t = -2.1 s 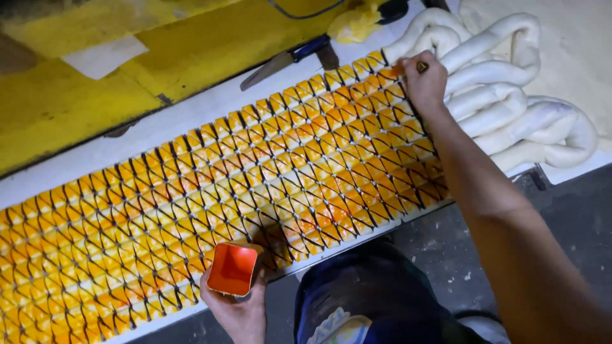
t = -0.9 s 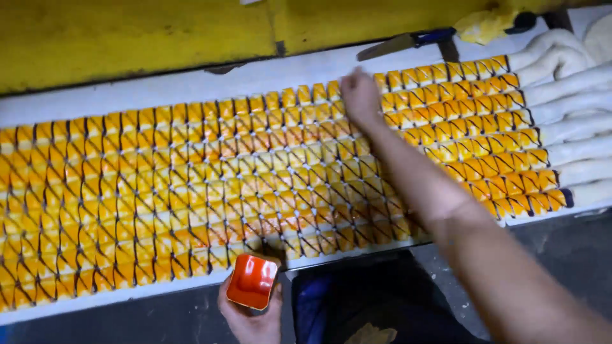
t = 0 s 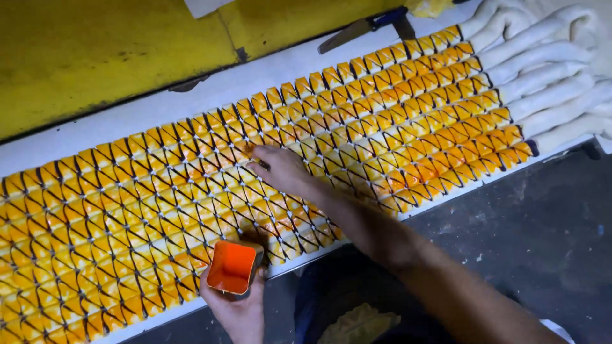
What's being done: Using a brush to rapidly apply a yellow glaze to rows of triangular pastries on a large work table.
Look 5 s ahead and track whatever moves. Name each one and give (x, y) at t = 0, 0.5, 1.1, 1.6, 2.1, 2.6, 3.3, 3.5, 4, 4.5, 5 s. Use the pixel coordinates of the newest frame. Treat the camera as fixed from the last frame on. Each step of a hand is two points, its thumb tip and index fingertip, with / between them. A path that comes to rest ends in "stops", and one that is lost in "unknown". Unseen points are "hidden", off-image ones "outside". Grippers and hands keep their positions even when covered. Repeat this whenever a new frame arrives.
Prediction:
square carton of orange glaze: (234, 269) (229, 277) (207, 273) (206, 281) (240, 312) (210, 322) (172, 337) outside outside outside outside
yellow-handled pastry brush: (256, 156) (295, 139) (315, 159) (360, 162) (482, 145) (262, 261) (335, 228) (459, 193) (464, 196) (148, 332) (338, 234)
left hand: (260, 276)/(212, 269) (255, 282)/(206, 276) (234, 278)/(185, 269) (233, 284)/(183, 279) (268, 313)/(218, 319) (240, 322)/(190, 326) (202, 340)/(147, 341) outside outside outside outside
right hand: (258, 161)/(260, 162) (297, 144)/(293, 144) (323, 177)/(316, 182) (358, 181)/(350, 189) (472, 137)/(471, 140) (264, 269)/(264, 262) (349, 242)/(341, 232) (447, 192)/(447, 198) (458, 192)/(454, 194) (146, 339)/outside (328, 231)/(327, 231)

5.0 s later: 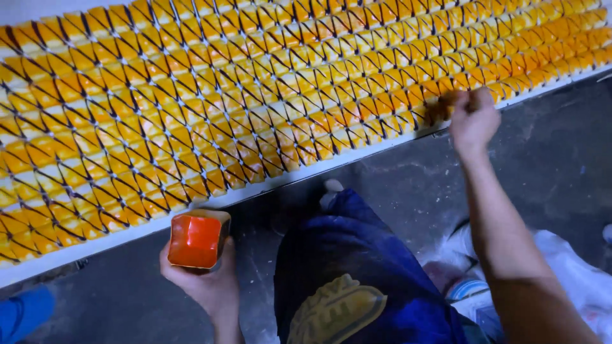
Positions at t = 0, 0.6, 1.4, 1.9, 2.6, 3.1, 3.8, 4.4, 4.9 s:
square carton of orange glaze: (198, 240) (216, 233) (129, 204) (167, 200) (164, 212) (174, 206) (162, 261) (52, 298) (41, 299)
yellow-handled pastry brush: (459, 102) (489, 64) (398, 47) (440, 21) (413, 4) outside outside (4, 41) (271, 5)
left hand: (230, 240)/(171, 242) (246, 229)/(189, 239) (167, 207)/(100, 205) (202, 204)/(133, 205) (198, 211)/(133, 211) (210, 208)/(143, 205) (197, 252)/(135, 264) (99, 288)/(13, 303) (88, 292)/(8, 308)
right hand: (449, 99)/(444, 101) (482, 52)/(480, 58) (395, 53)/(394, 61) (421, 23)/(415, 21) (410, 9)/(406, 16) outside outside (16, 49)/(22, 50) (267, 4)/(270, 5)

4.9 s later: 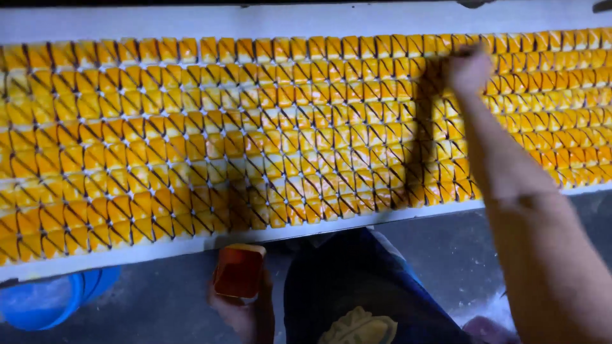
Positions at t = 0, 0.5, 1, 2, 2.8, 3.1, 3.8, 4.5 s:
square carton of orange glaze: (239, 272) (265, 263) (263, 254) (247, 241) (253, 263) (254, 266) (163, 260) (119, 274)
yellow-handled pastry brush: (453, 59) (484, 75) (420, 93) (326, 166) (502, 166) (388, 197) (327, 220) (416, 200)
left hand: (272, 276)/(217, 274) (295, 269)/(239, 263) (290, 257)/(237, 248) (271, 250)/(219, 231) (279, 265)/(229, 262) (279, 270)/(229, 270) (195, 267)/(138, 254) (153, 277)/(86, 274)
right hand: (451, 58)/(451, 60) (474, 64)/(471, 74) (422, 88)/(418, 91) (336, 169)/(329, 166) (493, 165)/(490, 169) (388, 210)/(382, 199) (333, 226)/(327, 221) (423, 200)/(416, 200)

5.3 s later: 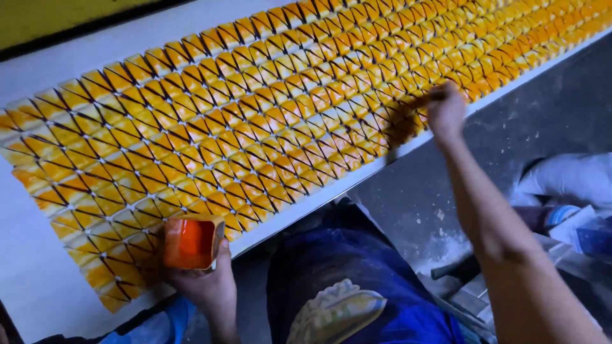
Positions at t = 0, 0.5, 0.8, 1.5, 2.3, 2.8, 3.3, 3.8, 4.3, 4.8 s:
square carton of orange glaze: (192, 244) (217, 245) (222, 226) (214, 245) (222, 237) (218, 250) (228, 265) (197, 300) (173, 319) (172, 318)
yellow-handled pastry brush: (426, 99) (419, 73) (267, 165) (307, 79) (314, 57) (363, 7) outside (108, 62) outside (18, 106)
left hand: (224, 243)/(175, 245) (247, 240)/(191, 251) (252, 227)/(195, 233) (243, 246)/(195, 244) (251, 238)/(197, 240) (247, 247)/(194, 258) (252, 260)/(198, 279) (228, 288)/(162, 321) (199, 308)/(148, 330) (191, 305)/(150, 327)
right hand: (416, 98)/(419, 105) (406, 77)/(408, 80) (275, 168)/(273, 169) (307, 87)/(300, 90) (304, 75)/(306, 72) (359, 9)/(360, 14) outside (107, 63)/(118, 62) outside outside/(1, 105)

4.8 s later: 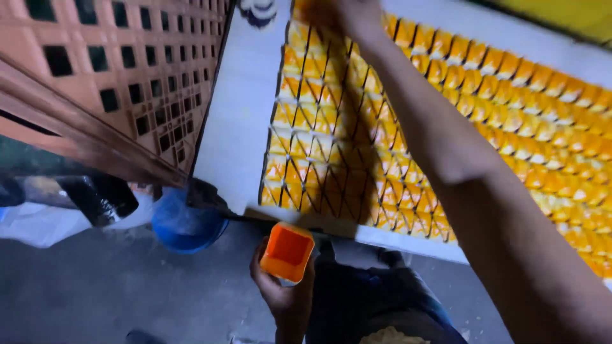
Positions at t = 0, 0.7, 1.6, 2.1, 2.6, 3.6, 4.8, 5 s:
square carton of orange glaze: (287, 253) (289, 251) (203, 146) (209, 141) (188, 137) (216, 143) (216, 137) (219, 138)
yellow-handled pastry brush: (325, 10) (285, 40) (301, 120) (411, 153) (528, 201) (358, 190) (331, 224) (296, 212)
left hand: (311, 257)/(263, 243) (312, 262)/(263, 241) (238, 156)/(188, 151) (250, 150)/(194, 146) (227, 145)/(165, 150) (244, 157)/(181, 141) stops
right hand: outside (282, 38)/(278, 49) (306, 126)/(304, 120) (412, 167)/(413, 157) (553, 201)/(559, 206) (361, 185)/(369, 192) (334, 234)/(334, 234) (307, 211)/(301, 210)

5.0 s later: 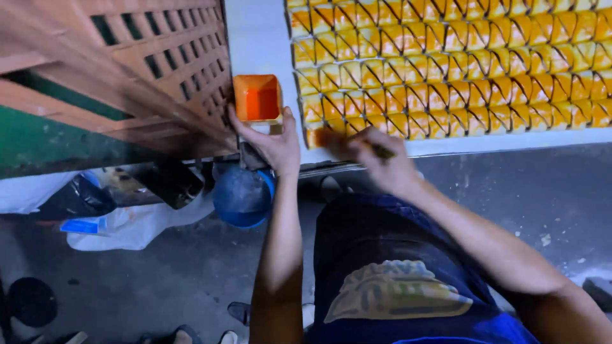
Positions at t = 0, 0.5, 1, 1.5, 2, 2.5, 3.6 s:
square carton of orange glaze: (258, 100) (265, 103) (264, 107) (269, 122) (270, 118) (271, 120) (262, 101)
yellow-handled pastry brush: (354, 144) (267, 103) (277, 69) stops
left hand: (289, 110)/(229, 108) (295, 116)/(241, 112) (295, 111)/(239, 117) (294, 122)/(250, 130) (298, 124)/(243, 131) (296, 121)/(246, 127) (322, 207)/(273, 190)
right hand: (365, 139)/(358, 140) (265, 119)/(281, 81) outside outside outside outside (544, 276)/(579, 232)

